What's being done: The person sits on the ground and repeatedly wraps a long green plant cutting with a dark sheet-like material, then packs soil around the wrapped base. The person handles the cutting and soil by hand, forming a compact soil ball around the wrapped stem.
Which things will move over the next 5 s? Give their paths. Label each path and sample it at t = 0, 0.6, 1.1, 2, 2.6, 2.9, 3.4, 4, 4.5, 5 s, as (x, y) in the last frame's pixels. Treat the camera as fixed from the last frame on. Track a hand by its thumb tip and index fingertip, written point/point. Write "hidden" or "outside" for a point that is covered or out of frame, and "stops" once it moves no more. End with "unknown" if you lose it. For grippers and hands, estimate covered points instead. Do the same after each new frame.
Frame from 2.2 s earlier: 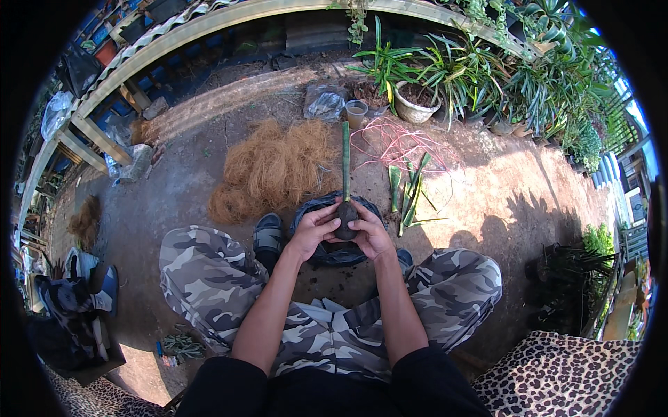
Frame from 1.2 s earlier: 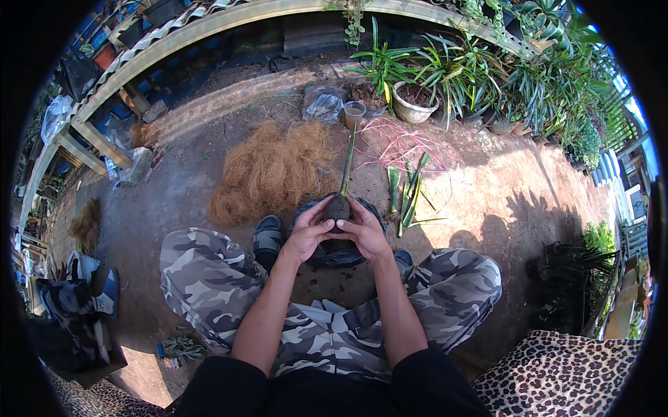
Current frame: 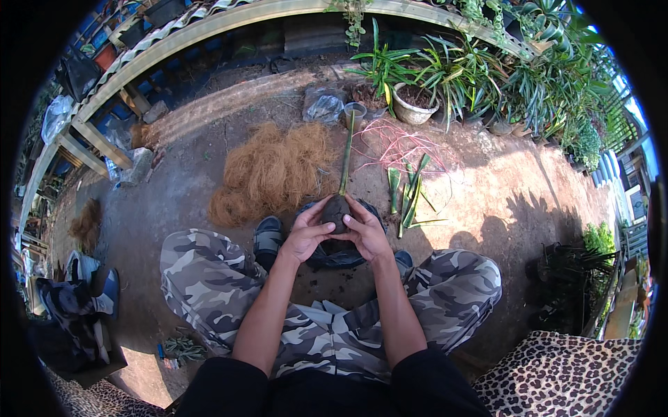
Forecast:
soil ball with long green plant cutting: (336, 211) (333, 213) (336, 213) (330, 219) (327, 222) (326, 223) (322, 224) (314, 225) (312, 223) (328, 225)
left hand: (333, 226)/(333, 199) (336, 225)/(333, 197) (330, 216)/(332, 198) (326, 213)/(330, 200) (321, 209)/(328, 203) (319, 211)/(329, 204) (308, 205)/(325, 207) (297, 200)/(319, 213) (296, 200)/(318, 212) (316, 203)/(328, 209)
right hand: (344, 218)/(343, 196) (343, 215)/(343, 197) (339, 221)/(342, 197) (332, 221)/(334, 203) (330, 222)/(332, 204) (328, 222)/(334, 198) (332, 219)/(328, 207) (321, 231)/(319, 210) (315, 242)/(320, 208) (357, 208)/(334, 205)

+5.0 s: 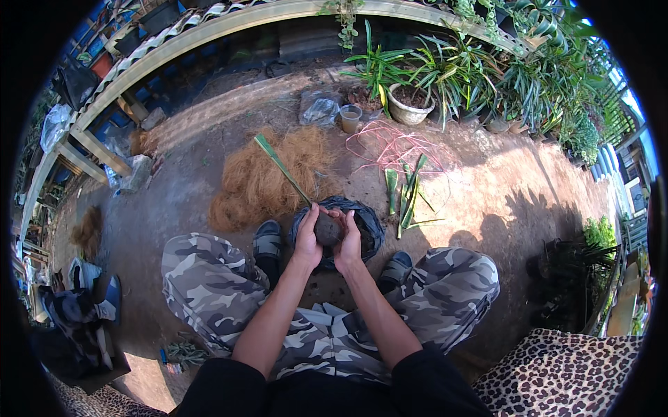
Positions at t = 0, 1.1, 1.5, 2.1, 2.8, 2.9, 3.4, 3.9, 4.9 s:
soil ball with long green plant cutting: (326, 227) (330, 233) (333, 230) (338, 230) (336, 228) (340, 227) (341, 228) (339, 228) (336, 224)
left hand: (313, 206)/(325, 212) (315, 199)/(324, 218) (325, 200)/(333, 213) (330, 202)/(338, 215) (323, 206)/(341, 213) (331, 211)/(347, 211) (339, 223)/(347, 208) (338, 223)/(343, 206) (332, 219)/(332, 202)
right hand: (353, 210)/(331, 207) (375, 216)/(349, 201) (360, 215)/(330, 212) (367, 212)/(339, 210) (375, 212)/(347, 203) (382, 208)/(351, 199) (377, 204)/(343, 200) (368, 200)/(335, 202) (360, 201)/(329, 207)

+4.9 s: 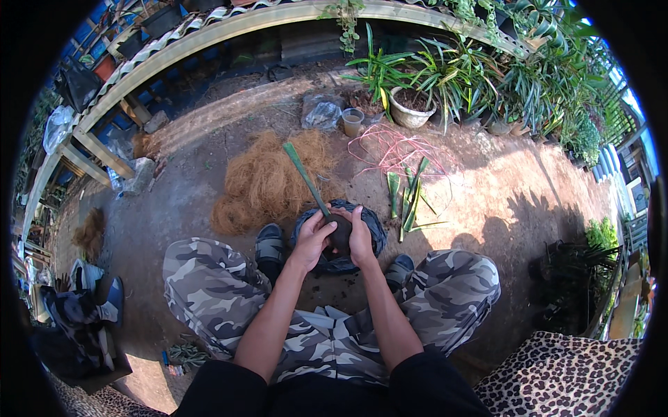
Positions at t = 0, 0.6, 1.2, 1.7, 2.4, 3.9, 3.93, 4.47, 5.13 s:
soil ball with long green plant cutting: (337, 228) (337, 222) (336, 221) (336, 220) (335, 220) (316, 227) (315, 227) (319, 225) (322, 236)
left hand: (333, 223)/(333, 206) (336, 223)/(329, 208) (336, 226)/(331, 208) (336, 229)/(331, 207) (335, 234)/(333, 208) (296, 212)/(320, 208) (295, 212)/(319, 209) (297, 207)/(323, 211) (311, 207)/(326, 221)
right hand: (361, 206)/(330, 211) (367, 206)/(338, 203) (365, 207)/(340, 202) (370, 206)/(340, 203) (373, 205)/(340, 203) (317, 242)/(318, 211) (316, 243)/(317, 212) (354, 206)/(343, 205) (367, 213)/(335, 208)

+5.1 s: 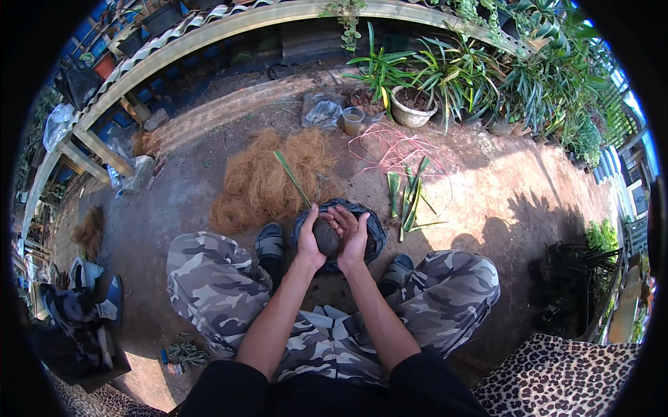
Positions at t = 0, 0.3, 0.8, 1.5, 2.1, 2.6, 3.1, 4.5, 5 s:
soil ball with long green plant cutting: (324, 235) (334, 239) (332, 240) (320, 223) (313, 223) (315, 222) (316, 223) (312, 226) (334, 241)
left hand: (312, 206)/(327, 220) (331, 211)/(337, 225) (327, 216)/(333, 226) (311, 203)/(316, 206) (295, 198)/(308, 207) (298, 197)/(311, 207) (299, 198)/(312, 207) (302, 200)/(308, 211) (322, 210)/(334, 227)
right hand: (368, 212)/(336, 207) (377, 215)/(343, 208) (382, 219)/(348, 213) (353, 214)/(334, 221) (318, 228)/(321, 213) (322, 229)/(323, 210) (322, 227)/(323, 211) (324, 226)/(319, 215) (376, 216)/(348, 205)

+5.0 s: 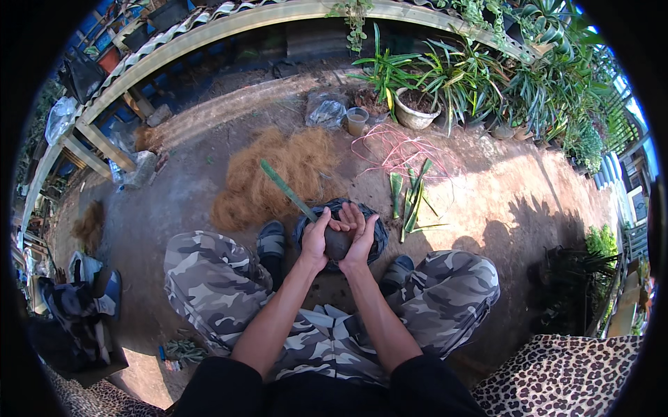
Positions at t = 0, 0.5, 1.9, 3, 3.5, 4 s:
soil ball with long green plant cutting: (335, 241) (330, 239) (338, 231) (321, 225) (319, 227) (316, 229)
left hand: (324, 209)/(336, 226) (299, 203)/(314, 230) (321, 205)/(335, 209) (298, 197)/(315, 210) (284, 203)/(313, 214) (298, 195)/(309, 214)
right hand: (378, 216)/(350, 205) (377, 218)/(351, 209) (377, 222)/(363, 202) (314, 235)/(330, 210) (317, 231)/(326, 215) (328, 222)/(323, 214)

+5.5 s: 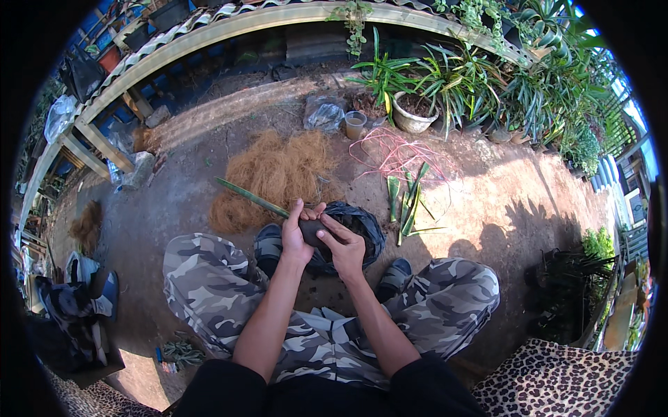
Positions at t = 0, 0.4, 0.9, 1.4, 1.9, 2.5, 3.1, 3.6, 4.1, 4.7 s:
soil ball with long green plant cutting: (312, 231) (323, 239) (334, 242) (338, 236) (326, 239) (324, 241) (321, 241) (341, 224) (305, 211) (312, 221)
left hand: (296, 201)/(302, 217) (318, 207)/(318, 225) (313, 207)/(322, 226) (319, 208)/(336, 220) (300, 202)/(316, 220) (297, 199)/(308, 226) (299, 200)/(310, 226) (344, 225)/(346, 205) (319, 212)/(308, 203) (298, 209)/(310, 206)
right hand: (320, 233)/(324, 218) (365, 216)/(341, 218) (388, 223)/(353, 209) (371, 216)/(344, 209) (364, 226)/(361, 202) (338, 228)/(344, 208) (328, 233)/(343, 206) (364, 223)/(345, 214) (363, 227)/(366, 222) (325, 251)/(326, 234)

